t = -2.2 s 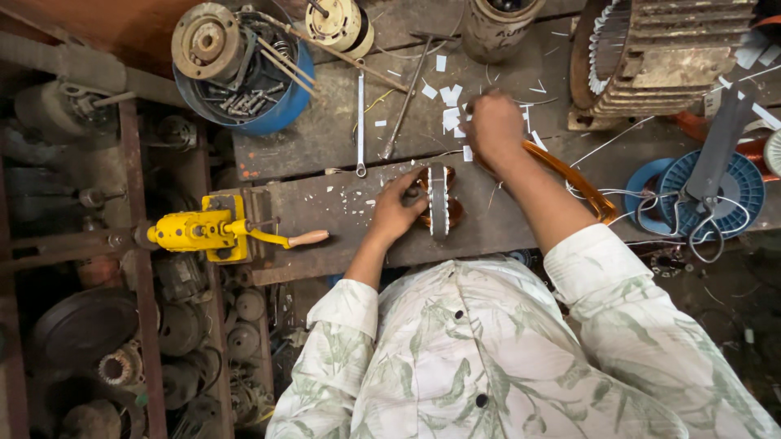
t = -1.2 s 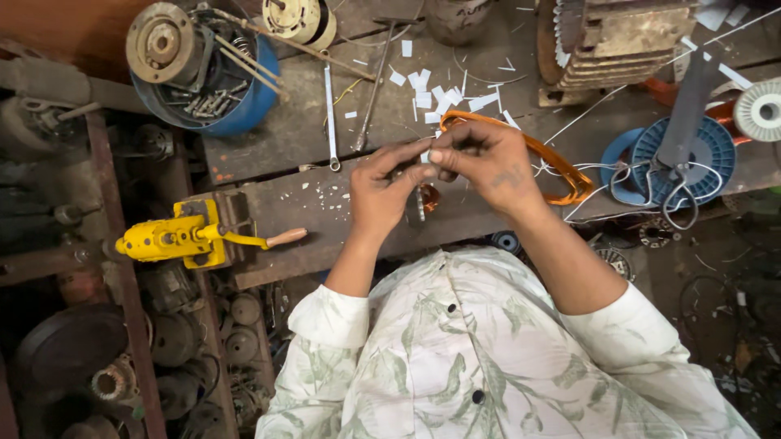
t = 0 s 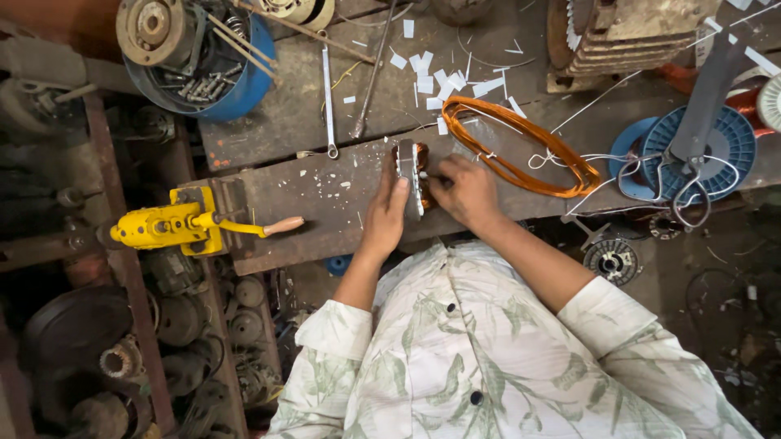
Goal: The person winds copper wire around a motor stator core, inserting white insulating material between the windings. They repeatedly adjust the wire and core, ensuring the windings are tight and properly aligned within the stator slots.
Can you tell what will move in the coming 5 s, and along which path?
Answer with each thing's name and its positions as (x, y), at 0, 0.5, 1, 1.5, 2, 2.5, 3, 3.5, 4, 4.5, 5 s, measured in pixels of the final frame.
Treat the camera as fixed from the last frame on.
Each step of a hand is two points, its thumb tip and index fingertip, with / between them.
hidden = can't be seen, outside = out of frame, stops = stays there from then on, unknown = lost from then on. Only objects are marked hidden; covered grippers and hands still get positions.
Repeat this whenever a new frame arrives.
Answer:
stator core with copper windings: (410, 177) (414, 182) (408, 186) (407, 191) (408, 192) (413, 193) (414, 186) (413, 186) (409, 191) (414, 194) (414, 187)
left hand: (403, 181)/(389, 154) (408, 187)/(394, 154) (404, 205)/(398, 183) (396, 186)/(396, 177) (399, 188)/(396, 178) (400, 187)/(399, 180) (402, 176)/(396, 169) (396, 218)/(404, 190) (393, 206)/(403, 189) (398, 209)/(402, 195) (396, 207)/(405, 187)
right hand: (430, 180)/(437, 173) (430, 183)/(435, 173) (423, 181)/(433, 170) (428, 187)/(429, 172) (427, 186)/(430, 173) (428, 187)/(433, 175) (433, 176)/(432, 158) (437, 209)/(434, 188) stops

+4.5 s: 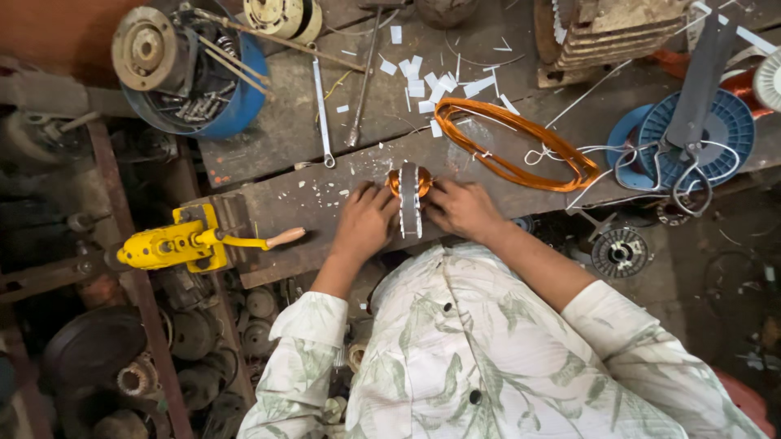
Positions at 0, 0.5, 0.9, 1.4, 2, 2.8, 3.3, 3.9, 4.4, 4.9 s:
stator core with copper windings: (409, 199) (409, 192) (407, 191) (406, 192) (405, 192) (408, 185) (406, 193) (405, 182) (411, 189) (413, 193)
left hand: (394, 215)/(397, 201) (393, 213)/(400, 193) (397, 212)/(399, 192) (388, 208)/(397, 189) (382, 225)/(397, 201) (405, 225)/(396, 197) (395, 229)/(397, 205) (418, 224)/(392, 196) (406, 230)/(397, 203) (405, 232)/(401, 199)

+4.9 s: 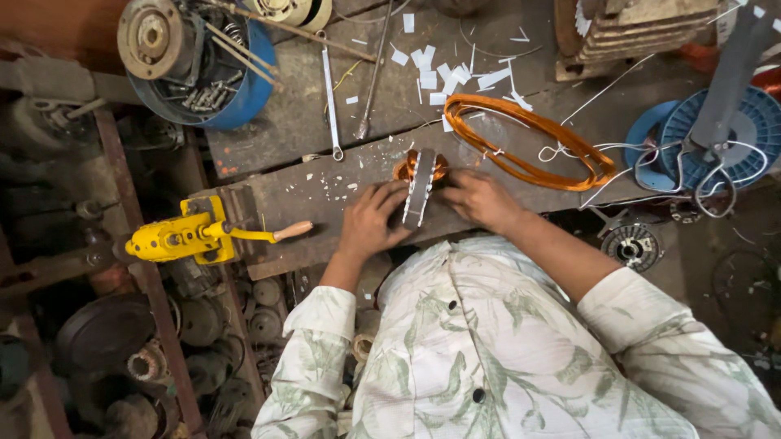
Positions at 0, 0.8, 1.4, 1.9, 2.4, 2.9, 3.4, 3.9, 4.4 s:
stator core with copper windings: (420, 185) (414, 175) (413, 166) (410, 155) (416, 133) (416, 133) (416, 133) (410, 148) (420, 192)
white insulating paper piece: hidden hidden (424, 67) (497, 36) (449, 143) (440, 153) (437, 165) (449, 162) hidden
left hand: (410, 225)/(408, 191) (425, 226)/(404, 194) (425, 223)/(401, 183) (408, 187)/(378, 155) (439, 162)/(436, 131) (428, 161)/(427, 141) (423, 168)/(427, 156) (419, 173)/(393, 145) (413, 232)/(398, 207)
right hand: (447, 204)/(435, 193) (487, 74)/(487, 59) (426, 73)/(432, 60) (508, 35)/(513, 30) (454, 148)/(452, 130) (447, 160)/(446, 138) (443, 174)/(442, 157) (457, 169)/(455, 164) (430, 213)/(430, 202)

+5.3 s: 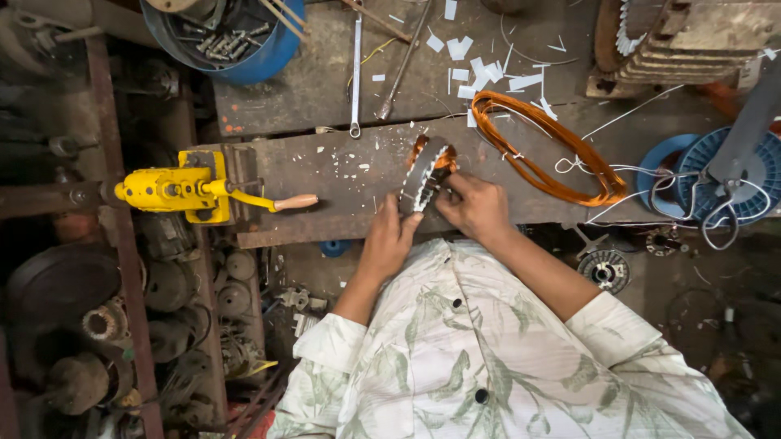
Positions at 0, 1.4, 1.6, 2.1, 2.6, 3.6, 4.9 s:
stator core with copper windings: (426, 173) (429, 170) (425, 169) (428, 170) (431, 157) (434, 156) (536, 155)
left hand: (417, 217)/(400, 199) (418, 211)/(401, 190) (417, 208)/(392, 183) (414, 210)/(393, 186) (430, 193)/(418, 170) (453, 196)/(432, 183) (517, 198)/(485, 180)
right hand: (441, 191)/(448, 188) (437, 190)/(442, 181) (450, 205)/(439, 183) (449, 198)/(444, 182) (448, 169)/(451, 162) (469, 120)/(473, 150) (622, 115)/(579, 130)

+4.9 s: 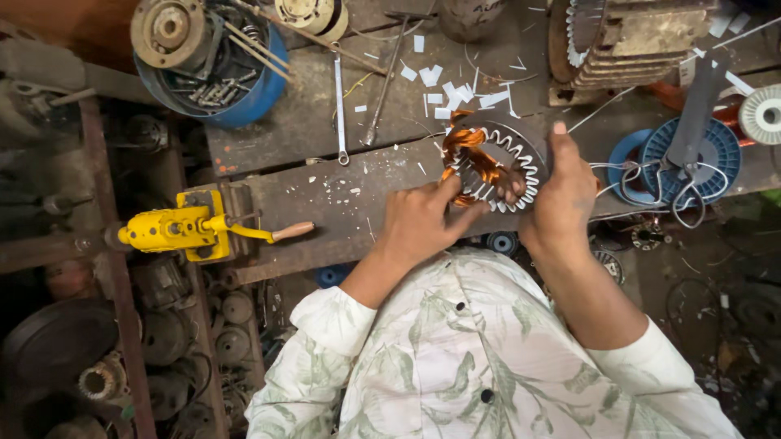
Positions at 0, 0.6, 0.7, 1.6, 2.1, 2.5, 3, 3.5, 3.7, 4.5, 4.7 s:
stator core with copper windings: (494, 165) (520, 177) (521, 176) (456, 205) (463, 191) (428, 196) (429, 208) (428, 209) (427, 206) (427, 188) (452, 174)
left hand: (486, 207)/(456, 194) (487, 237)/(469, 206) (487, 237)/(470, 206) (460, 194)/(458, 186) (459, 181)/(459, 172) (379, 181)/(430, 165) (413, 192)/(425, 175) (405, 187)/(432, 184) (399, 185)/(429, 182) (401, 176)/(419, 168) (425, 173)/(417, 160)
right hand: (563, 124)/(530, 141) (590, 136)/(554, 152) (593, 135)/(553, 159) (448, 250)/(471, 225) (456, 231)/(478, 208) (437, 211)/(450, 182) (447, 193)/(444, 166) (444, 194)/(442, 172) (442, 186)/(448, 166) (440, 191)/(437, 185) (486, 154)/(461, 173)

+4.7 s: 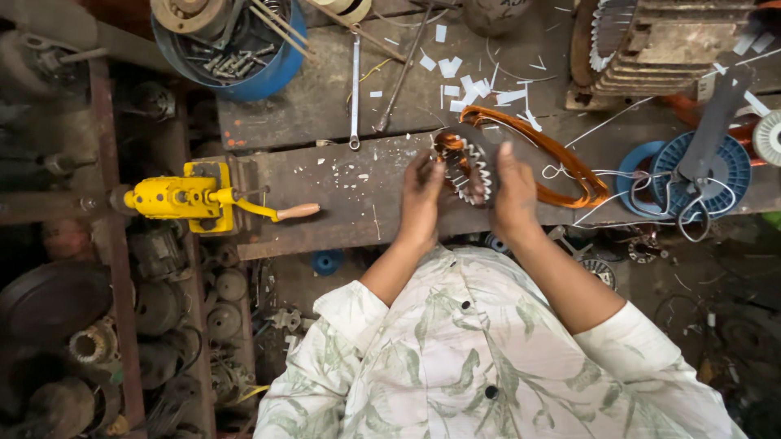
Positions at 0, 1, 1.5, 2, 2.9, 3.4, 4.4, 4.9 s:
stator core with copper windings: (466, 166) (482, 168) (475, 164) (465, 168) (499, 175) (506, 169) (501, 179) (452, 182)
left hand: (438, 163)/(430, 149) (447, 182)/(443, 155) (445, 169)/(436, 143) (442, 172)/(433, 145) (468, 196)/(453, 148) (466, 202)/(447, 154) (460, 182)/(452, 149) (433, 184)/(436, 167)
right hand: (504, 148)/(475, 166) (529, 145)/(493, 160) (518, 144)/(488, 162) (494, 162)/(474, 169) (574, 175)/(524, 163) (583, 163)/(517, 159) (570, 177)/(520, 169) (443, 214)/(458, 183)

